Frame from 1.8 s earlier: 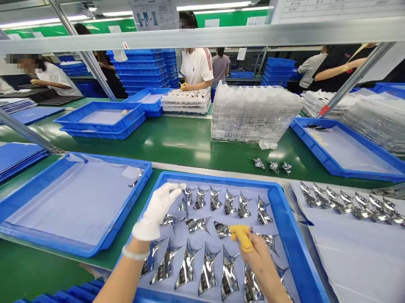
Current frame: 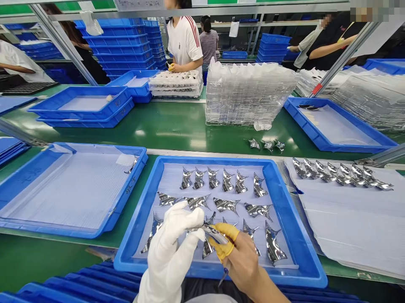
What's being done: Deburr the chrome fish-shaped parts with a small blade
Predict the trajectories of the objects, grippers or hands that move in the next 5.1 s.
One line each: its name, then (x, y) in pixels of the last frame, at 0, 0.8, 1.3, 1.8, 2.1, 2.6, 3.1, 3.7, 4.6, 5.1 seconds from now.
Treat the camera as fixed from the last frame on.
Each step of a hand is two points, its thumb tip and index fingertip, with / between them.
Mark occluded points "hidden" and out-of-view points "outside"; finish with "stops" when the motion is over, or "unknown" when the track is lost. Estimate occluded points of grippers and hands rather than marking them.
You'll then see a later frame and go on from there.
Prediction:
chrome fish-shaped part: (210, 232) (195, 246) (198, 252) (197, 255) (196, 255) (195, 253) (193, 255) (195, 253) (192, 251) (193, 254)
small blue-handled deburring blade: (225, 272) (211, 237) (202, 241) (202, 241) (202, 241) (201, 241) stops
left hand: (195, 229)/(198, 216) (182, 228)/(184, 217) (185, 224)/(185, 210) (187, 233)/(189, 225) (189, 234)/(194, 226) (190, 234)/(191, 224) (187, 233)/(185, 223) (190, 233)/(189, 221) (188, 230)/(187, 217) (188, 233)/(186, 223)
right hand: (221, 244)/(206, 234) (218, 241)/(203, 231) (211, 249)/(205, 272) (209, 253)/(204, 275) (210, 251)/(198, 272) (209, 250)/(206, 278) (207, 251)/(195, 270) (203, 244)/(185, 246) (204, 249)/(183, 251) (206, 248)/(184, 244)

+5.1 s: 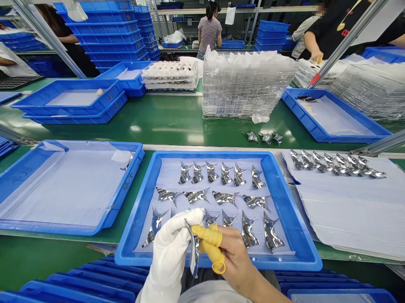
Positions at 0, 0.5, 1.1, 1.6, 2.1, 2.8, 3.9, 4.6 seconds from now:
chrome fish-shaped part: (194, 247) (195, 244) (198, 227) (194, 225) (196, 228) (198, 225) (202, 241) (201, 235)
small blue-handled deburring blade: (199, 234) (200, 233) (212, 247) (217, 259) (226, 234) (224, 261) (233, 230) (232, 226)
left hand: (187, 226)/(185, 216) (190, 225)/(189, 213) (186, 214)/(183, 203) (180, 208)/(185, 208) (189, 210)/(182, 197) (181, 219)/(177, 206) (189, 202)/(187, 199) (197, 204)/(189, 195)
right hand: (206, 240)/(184, 237) (197, 240)/(185, 242) (203, 238)/(198, 248) (212, 238)/(198, 247) (206, 231)/(208, 242) (219, 237)/(200, 237) (215, 237)/(216, 242) (215, 230)/(218, 238)

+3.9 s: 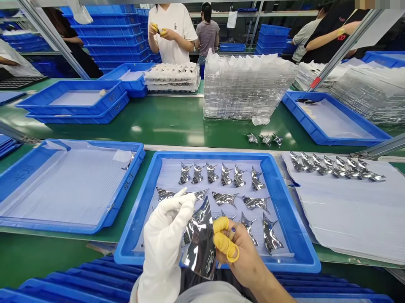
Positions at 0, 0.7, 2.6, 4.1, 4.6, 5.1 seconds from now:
chrome fish-shaped part: (201, 239) (201, 233) (203, 227) (170, 168) (167, 171) (167, 171)
chrome fish-shaped part: (185, 173) (185, 173) (185, 173) (185, 173) (195, 191) (208, 207)
small blue-handled deburring blade: (232, 230) (231, 226) (231, 230) (228, 212) (229, 206) (234, 224)
left hand: (189, 201)/(187, 199) (197, 203)/(189, 195) (192, 197)/(192, 198) (185, 166)/(182, 161) (194, 174)/(196, 172) (199, 200)/(193, 182)
right hand: (214, 236)/(215, 241) (215, 229)/(217, 238) (211, 229)/(216, 239) (219, 208)/(212, 216) (216, 203)/(215, 215) (211, 218)/(216, 230)

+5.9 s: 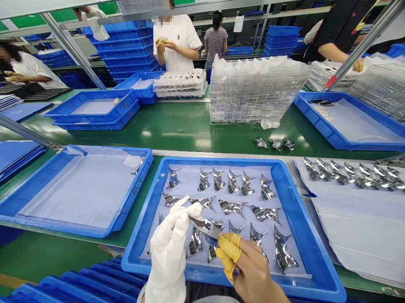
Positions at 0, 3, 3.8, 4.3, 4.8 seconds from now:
chrome fish-shaped part: (208, 227) outside stops
chrome fish-shaped part: (204, 179) hidden (223, 211) (228, 231) (219, 244)
small blue-handled deburring blade: (214, 242) (289, 222) (249, 253) (247, 266) (247, 279)
right hand: (229, 249)/(212, 246) (276, 216)/(266, 220) (234, 232)/(227, 242) (238, 241)/(224, 238) (229, 260)/(217, 245)

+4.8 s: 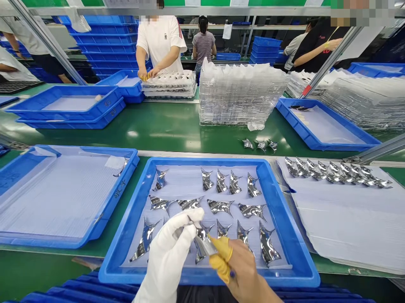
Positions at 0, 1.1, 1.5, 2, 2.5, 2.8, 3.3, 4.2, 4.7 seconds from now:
chrome fish-shaped part: (204, 241) (198, 259) (197, 261) (200, 244) (201, 228) (202, 232) (203, 229) (205, 250) (208, 254)
small blue-handled deburring blade: (231, 273) (208, 242) (208, 244) (214, 234) (221, 259) (227, 249) (230, 248) (235, 251) (239, 257)
right hand: (214, 256)/(203, 243) (215, 245)/(204, 249) (212, 247)/(211, 260) (219, 234)/(211, 246) (213, 249)/(202, 245) (216, 239)/(213, 253) (217, 240)/(219, 256) (219, 251)/(219, 259) (220, 256)/(223, 263)

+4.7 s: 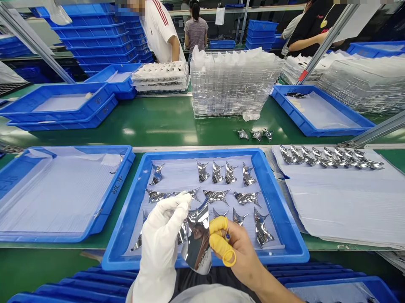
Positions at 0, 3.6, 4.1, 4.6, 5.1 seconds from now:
chrome fish-shaped part: (197, 236) (193, 237) (187, 235) (187, 234) (187, 231)
small blue-handled deburring blade: (227, 237) (202, 227) (198, 226) (208, 231) (210, 235)
right hand: (207, 237)/(212, 243) (198, 229)/(194, 248) (203, 235)/(195, 252) (203, 235)/(193, 230) (191, 239)/(202, 246)

